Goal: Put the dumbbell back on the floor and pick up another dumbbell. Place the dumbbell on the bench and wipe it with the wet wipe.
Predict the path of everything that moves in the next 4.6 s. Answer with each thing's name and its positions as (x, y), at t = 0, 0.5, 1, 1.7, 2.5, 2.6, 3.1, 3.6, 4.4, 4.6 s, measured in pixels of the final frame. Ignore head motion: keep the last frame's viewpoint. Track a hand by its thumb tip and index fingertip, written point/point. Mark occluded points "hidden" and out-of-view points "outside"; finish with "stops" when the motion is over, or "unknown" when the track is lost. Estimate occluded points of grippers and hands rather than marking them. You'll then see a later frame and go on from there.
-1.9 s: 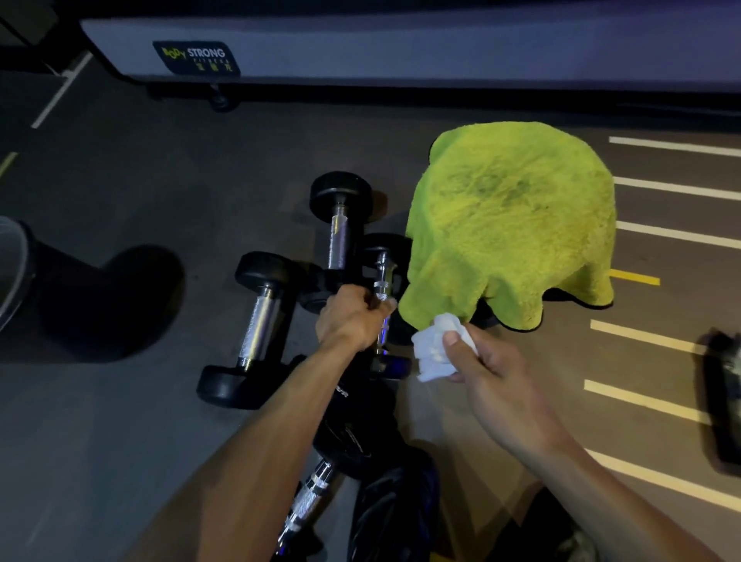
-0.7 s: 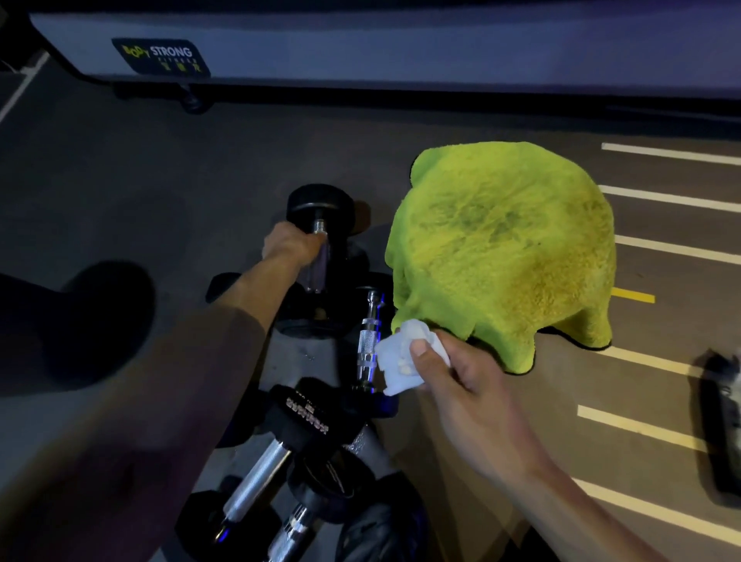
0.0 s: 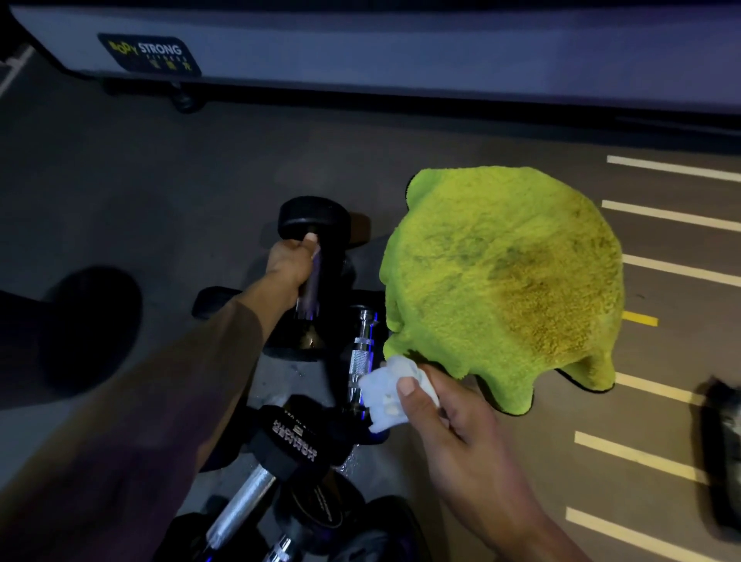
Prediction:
large round black dumbbell with knurled handle: (309, 278) (293, 262) (516, 18) (563, 104) (624, 83) (654, 85) (626, 103) (606, 83) (591, 74) (591, 73)
white wet wipe: (389, 393) (386, 411) outside (694, 301) (615, 308) (616, 313) (628, 340) (527, 256) (527, 195) (559, 31)
left hand: (311, 233)/(319, 252) (289, 201)/(303, 220) outside outside unknown
right hand: (412, 383)/(392, 393) (403, 403)/(396, 422) outside (688, 322)/(645, 252) (636, 331)/(582, 290) (627, 339)/(580, 290) (660, 332)/(604, 266) (527, 264)/(508, 252) (512, 201)/(494, 184) (589, 16)/outside

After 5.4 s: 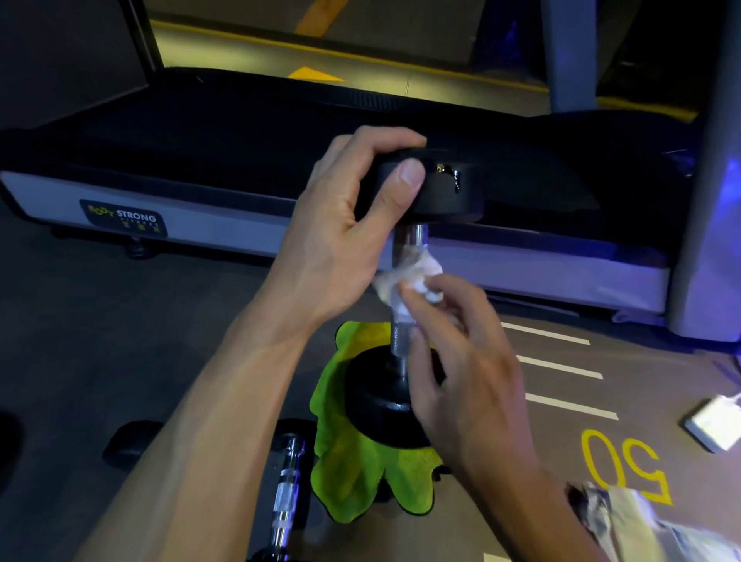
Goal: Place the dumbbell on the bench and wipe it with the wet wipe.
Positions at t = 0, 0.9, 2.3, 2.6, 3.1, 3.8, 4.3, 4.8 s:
large round black dumbbell with knurled handle: (408, 294) (416, 296) (401, 297) (394, 305) (381, 311) (377, 312) (377, 313) (378, 319)
white wet wipe: (408, 282) (426, 247) (404, 362) (398, 338) (390, 345) (384, 289) (384, 264) (396, 349)
left hand: (408, 164)/(421, 143) (412, 169)/(426, 144) (393, 180)/(388, 153) (401, 200)/(373, 157) (377, 208)/(350, 164) (372, 202)/(350, 159) (367, 203)/(346, 161) (363, 216)/(352, 164)
right hand: (418, 331)/(409, 282) (412, 313)/(402, 265) (419, 401)/(400, 388) (415, 377)/(397, 358) (395, 357)/(398, 354) (385, 348)/(387, 286) (359, 348)/(366, 279) (405, 350)/(400, 334)

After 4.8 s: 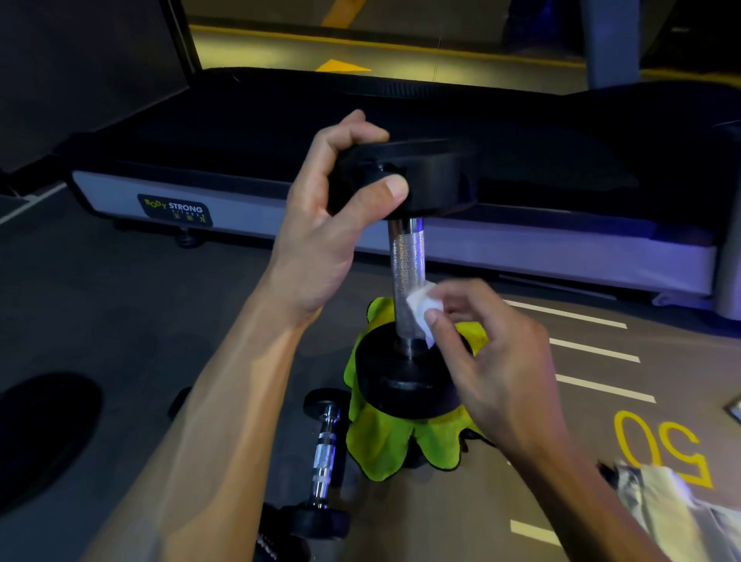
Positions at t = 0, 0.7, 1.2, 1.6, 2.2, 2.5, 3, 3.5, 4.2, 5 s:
large round black dumbbell with knurled handle: (408, 277) (405, 269) (408, 277) (411, 278) (444, 279) (434, 279) (441, 269) stops
white wet wipe: (424, 309) (411, 327) (405, 323) (408, 317) (437, 315) (443, 327) (417, 312) (418, 256) (432, 258) (442, 234)
left hand: (394, 185)/(384, 140) (387, 173)/(376, 135) (386, 184)/(388, 141) (463, 227)/(396, 135) (470, 242)/(419, 143) (405, 171)/(406, 145) (423, 156)/(425, 133) (425, 150)/(423, 129) (423, 147)/(422, 130) (429, 154)/(425, 132)
right hand: (432, 311)/(428, 295) (408, 336)/(429, 338) (409, 324)/(395, 323) (398, 313)/(393, 312) (425, 311)/(428, 321) (438, 332)/(441, 366) (435, 313)/(428, 305) (449, 262)/(435, 238) (446, 306)/(435, 254) (423, 300)/(420, 253)

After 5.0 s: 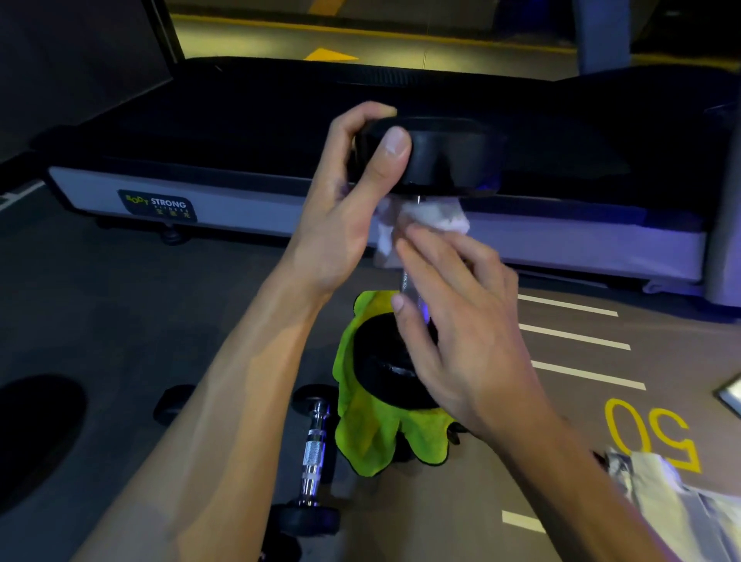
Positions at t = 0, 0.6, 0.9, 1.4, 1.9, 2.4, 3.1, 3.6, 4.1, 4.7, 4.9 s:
large round black dumbbell with knurled handle: (416, 262) (409, 265) (401, 261) (387, 258) (389, 261) (390, 266) (409, 279) (414, 280) (459, 272) (444, 272) (440, 267)
white wet wipe: (421, 225) (397, 326) (398, 330) (376, 242) (383, 245) (388, 312) (405, 340) (405, 339) (444, 329) (435, 261) (437, 318)
left hand: (402, 139)/(400, 117) (379, 143)/(385, 126) (358, 139)/(366, 128) (323, 140)/(338, 132) (329, 137)/(344, 130) (329, 140)/(346, 127) (373, 146)/(390, 128) (477, 221)/(370, 119) (496, 210)/(425, 109) (447, 181)/(422, 132) (442, 174)/(421, 125)
right hand: (403, 294)/(399, 245) (419, 326)/(411, 338) (407, 332)/(400, 331) (386, 278)/(377, 246) (382, 312)/(388, 249) (403, 323)/(393, 319) (399, 334)/(387, 311) (399, 329)/(394, 325) (441, 314)/(432, 300) (441, 238)/(429, 248) (441, 298)/(433, 333)

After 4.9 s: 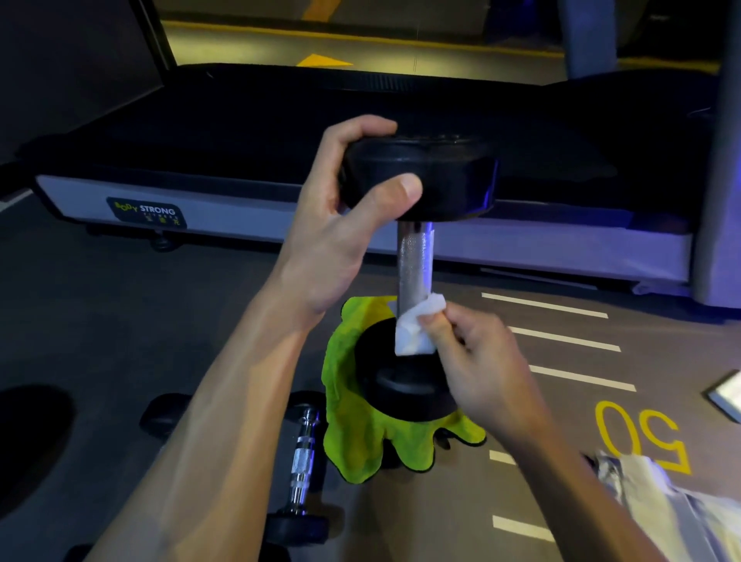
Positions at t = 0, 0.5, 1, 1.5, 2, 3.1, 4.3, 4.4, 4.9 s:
large round black dumbbell with knurled handle: (415, 275) (400, 265) (395, 267) (391, 261) (389, 264) (390, 264) (397, 272) (399, 272) (405, 273)
white wet wipe: (417, 324) (398, 320) (392, 257) (374, 248) (378, 288) (404, 317) (402, 321) stops
left hand: (412, 183)/(394, 133) (377, 169)/(369, 127) (374, 166)/(366, 126) (364, 163)/(357, 126) (362, 166)/(354, 127) (361, 178)/(357, 136) (380, 177)/(373, 134) (385, 173)/(375, 132) (398, 172)/(386, 133)
right hand: (421, 304)/(414, 340) (396, 319)/(393, 313) (410, 262)/(405, 249) (375, 316)/(361, 278) (390, 333)/(376, 287) (403, 333)/(413, 326) (385, 339)/(403, 301) (379, 333)/(404, 306) (383, 343)/(394, 328)

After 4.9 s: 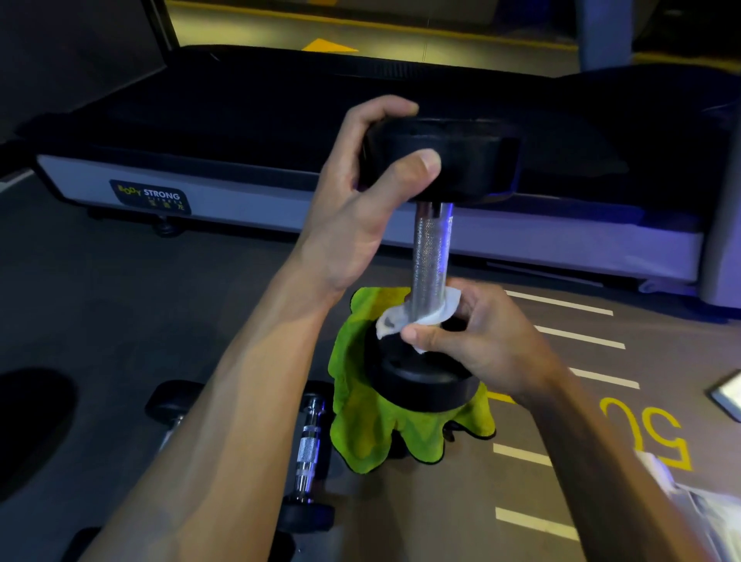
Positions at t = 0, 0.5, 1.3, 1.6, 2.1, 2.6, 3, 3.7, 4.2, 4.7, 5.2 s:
white wet wipe: (420, 315) (421, 328) (426, 315) (431, 334) (426, 322) (425, 303) (418, 280) (415, 284) (435, 289) (427, 261) (417, 305)
left hand: (430, 157)/(414, 116) (428, 153)/(411, 117) (446, 164)/(426, 121) (438, 169)/(416, 122) (436, 168)/(414, 121) (423, 163)/(401, 119) (423, 159)/(400, 121) (409, 161)/(392, 122) (443, 167)/(418, 123) (430, 162)/(406, 123) (413, 158)/(393, 119)
right hand: (399, 335)/(411, 319) (430, 332)/(428, 324) (396, 319)/(425, 311) (417, 340)/(432, 284) (425, 327)/(408, 324) (415, 320)/(404, 304) (404, 297)/(422, 282) (394, 297)/(401, 284) (408, 298)/(406, 308) (422, 239)/(409, 290) (401, 321)/(433, 256)

